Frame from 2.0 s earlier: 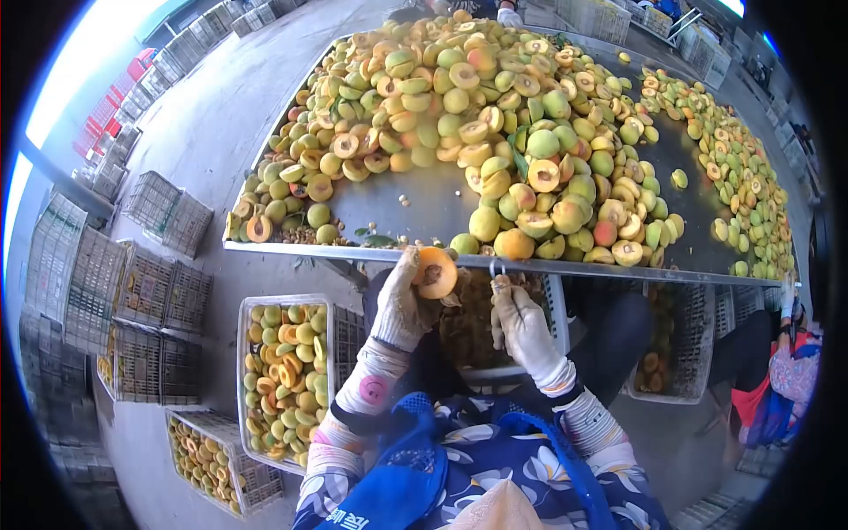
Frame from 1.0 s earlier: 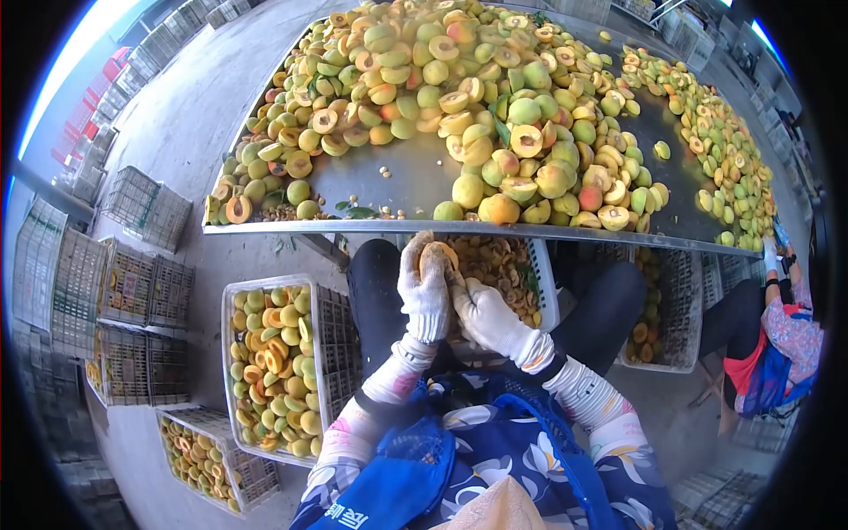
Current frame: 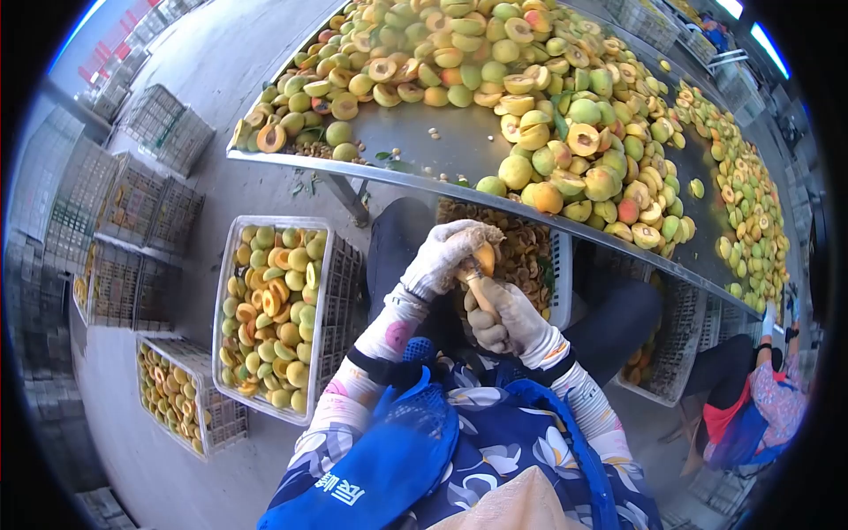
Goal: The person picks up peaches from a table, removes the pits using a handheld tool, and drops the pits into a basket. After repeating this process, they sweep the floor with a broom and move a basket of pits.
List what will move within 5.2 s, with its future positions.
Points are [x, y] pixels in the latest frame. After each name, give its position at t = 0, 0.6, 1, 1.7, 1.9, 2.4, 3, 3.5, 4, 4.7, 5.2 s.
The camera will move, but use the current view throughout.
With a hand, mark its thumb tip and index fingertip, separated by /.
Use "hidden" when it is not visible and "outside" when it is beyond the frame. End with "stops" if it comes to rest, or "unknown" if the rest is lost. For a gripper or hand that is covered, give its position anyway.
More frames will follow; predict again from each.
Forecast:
wooden-handled pitting tool: [477, 288] [465, 308] [437, 291] [477, 280] [472, 283] [491, 270] [648, 193] [578, 164] [661, 171] hidden hidden
orange peach half: [482, 257] [457, 286] [440, 266] hidden hidden hidden hidden hidden hidden hidden hidden
left hand: [480, 235]/[494, 235] [468, 263]/[478, 264] [433, 236]/[454, 237] [248, 294]/[239, 282] [253, 295]/[245, 294] [244, 266]/[243, 266] [619, 144]/[620, 113] [564, 142]/[571, 122] [554, 109]/[566, 87] [626, 184]/[612, 178] [515, 152]/[513, 141]
right hand: [485, 275]/[472, 306] [469, 291]/[466, 322] [446, 277]/[436, 312] [473, 284]/[478, 299] [466, 286]/[473, 301] [479, 285]/[489, 291] [628, 201]/[635, 206] [559, 157]/[571, 163] [655, 184]/[657, 184] [639, 201]/[634, 203] [568, 165]/[569, 168]

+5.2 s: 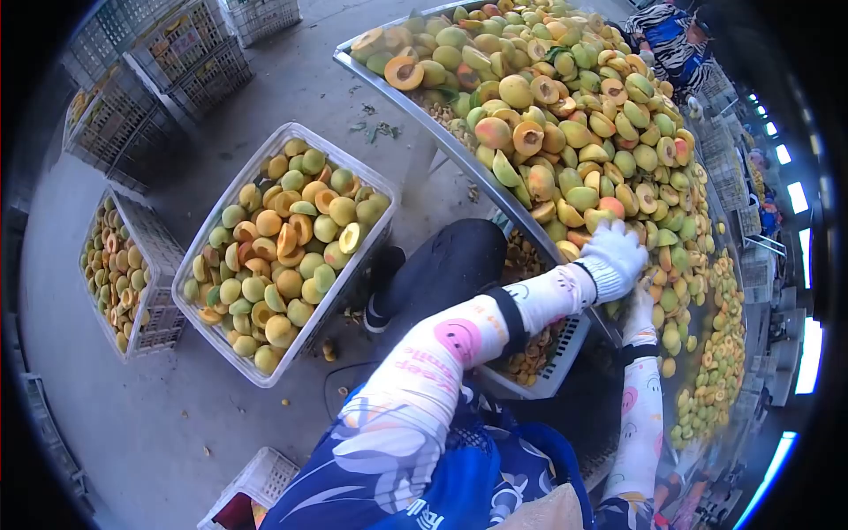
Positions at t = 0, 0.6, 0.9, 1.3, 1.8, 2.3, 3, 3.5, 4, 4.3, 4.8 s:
wooden-handled pitting tool: hidden [612, 393] [599, 377] [594, 360] [585, 354] [568, 345] [557, 368] [549, 386] [566, 356] [554, 350] [579, 368]
yellow peach half: hidden hidden [603, 294] [589, 337] [592, 340] [588, 338] [583, 333] [566, 338] hidden hidden hidden
left hand: [633, 270]/[634, 257] [596, 299]/[600, 280] [606, 294]/[609, 276] [601, 306]/[601, 307] [602, 318]/[597, 308] [600, 320]/[600, 309] [598, 331]/[594, 317] [586, 316]/[591, 319] [328, 254]/[326, 239] [609, 289]/[624, 271] [641, 323]/[648, 311]
right hand: [633, 283]/[629, 282] [627, 372]/[626, 368] [589, 377]/[587, 371] [582, 371]/[593, 367] [574, 361]/[583, 364] [558, 353]/[555, 358] [572, 358]/[544, 372] [567, 382]/[532, 398] [556, 359]/[558, 363] [553, 354]/[549, 359] [578, 376]/[562, 381]

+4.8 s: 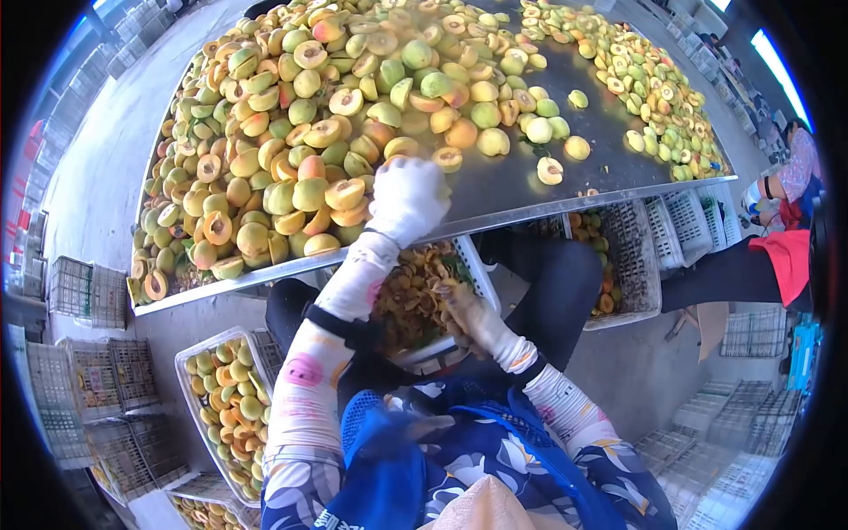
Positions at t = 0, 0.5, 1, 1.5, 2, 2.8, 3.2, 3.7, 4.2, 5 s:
wooden-handled pitting tool: [447, 291] [416, 317] [369, 341] [372, 339] [383, 368] [402, 314] [426, 308] [373, 318] [376, 322] [365, 362]
yellow-green peach half: [412, 170] [353, 303] [360, 317] [373, 308] [385, 317] hidden hidden hidden hidden hidden
yellow peach half: hidden hidden hidden hidden hidden hidden [237, 225] [344, 300] [353, 309] [343, 321]
left hand: [438, 197]/[432, 179] [296, 289]/[350, 277] [320, 313]/[358, 304] [341, 300]/[365, 299] [366, 323]/[385, 319] [212, 372]/[198, 361] [241, 234]/[238, 209] [290, 288]/[332, 262] [325, 299]/[341, 280] [333, 312]/[352, 311]
right hand: [447, 303]/[450, 316] [414, 328]/[416, 327] [365, 345]/[379, 365] [372, 340]/[384, 367] [390, 343]/[385, 385] [392, 313]/[405, 320] [418, 308]/[427, 322] [375, 332]/[377, 316] [374, 334]/[385, 325] [355, 351]/[371, 369]

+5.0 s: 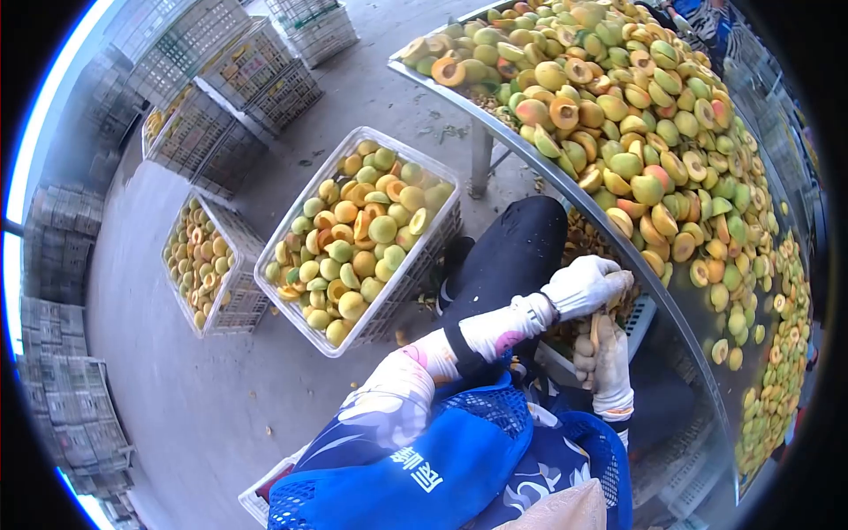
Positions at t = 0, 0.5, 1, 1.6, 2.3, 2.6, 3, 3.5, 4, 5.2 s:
wooden-handled pitting tool: [596, 327] [590, 323] [582, 337] [620, 296] [595, 325] [645, 297] [640, 297] [635, 293] [633, 325] [573, 328]
yellow peach half: [615, 288] [516, 193] hidden hidden hidden hidden hidden hidden hidden hidden
orange peach half: hidden hidden hidden hidden [595, 113] [637, 242] [647, 284] [631, 275] [633, 286] hidden
left hand: [629, 278]/[619, 288] [502, 169]/[514, 179] [348, 168]/[341, 159] [644, 240]/[657, 249] [605, 117]/[596, 96] [637, 194]/[651, 218] [657, 260]/[661, 259] [637, 258]/[638, 254] [626, 239]/[642, 260] [400, 165]/[395, 156]
right hand: [610, 315]/[585, 334] [600, 320]/[582, 335] [584, 329]/[585, 344] [627, 301]/[608, 307] [591, 320]/[588, 326] [640, 310]/[637, 310] [633, 305]/[624, 320] [633, 298]/[614, 315] [651, 325]/[623, 333] [569, 324]/[574, 333]

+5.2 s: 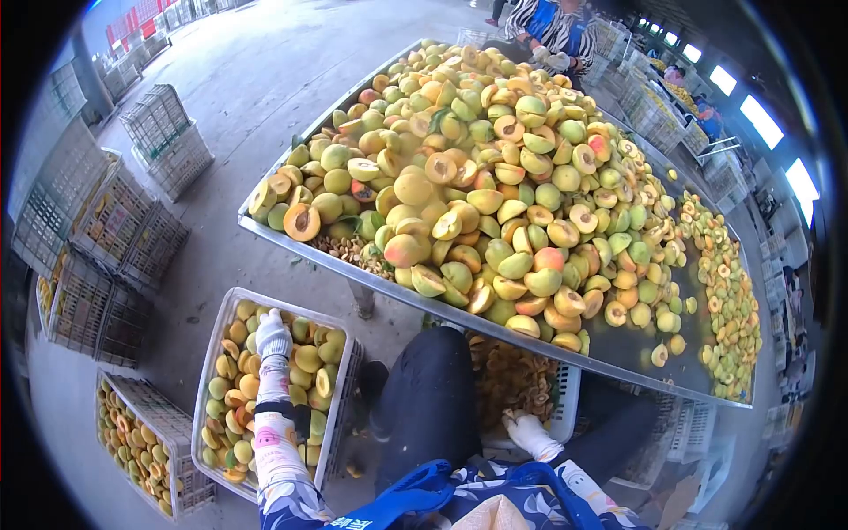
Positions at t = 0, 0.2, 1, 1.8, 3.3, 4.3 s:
left hand: [284, 325]/[275, 315] [283, 314]/[273, 302] [413, 256]/[382, 235] [289, 326]/[270, 318] [319, 340]/[301, 313] [289, 394]/[271, 377]

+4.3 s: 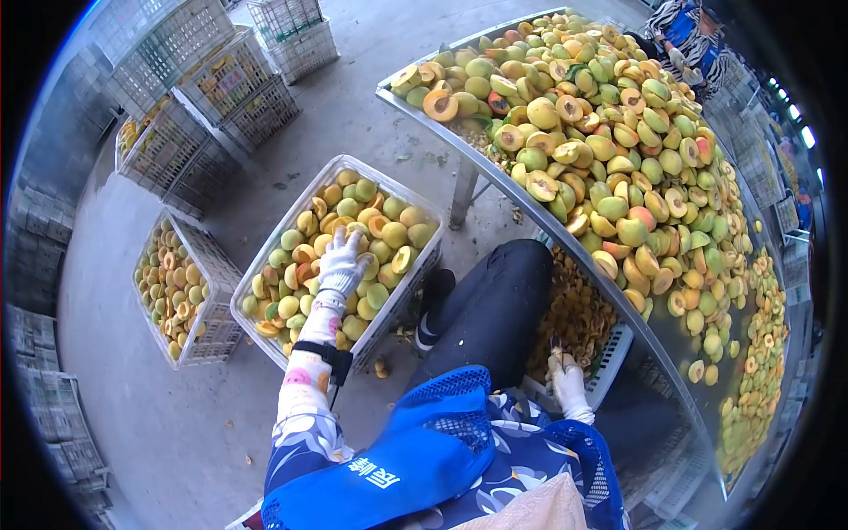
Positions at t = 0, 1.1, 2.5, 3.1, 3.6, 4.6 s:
wooden-handled pitting tool: [556, 355] [583, 328] [603, 371] [579, 368] [586, 364] [634, 349]
left hand: [366, 256]/[355, 235] [583, 279]/[592, 293] [587, 282]/[594, 286] [337, 260]/[335, 238] [559, 190]/[554, 166] [634, 287]/[645, 298]
right hand: [552, 359]/[551, 362] [574, 340]/[585, 345] [601, 365]/[575, 378] [573, 369]/[574, 373] [581, 364]/[576, 372] [625, 358]/[624, 365]

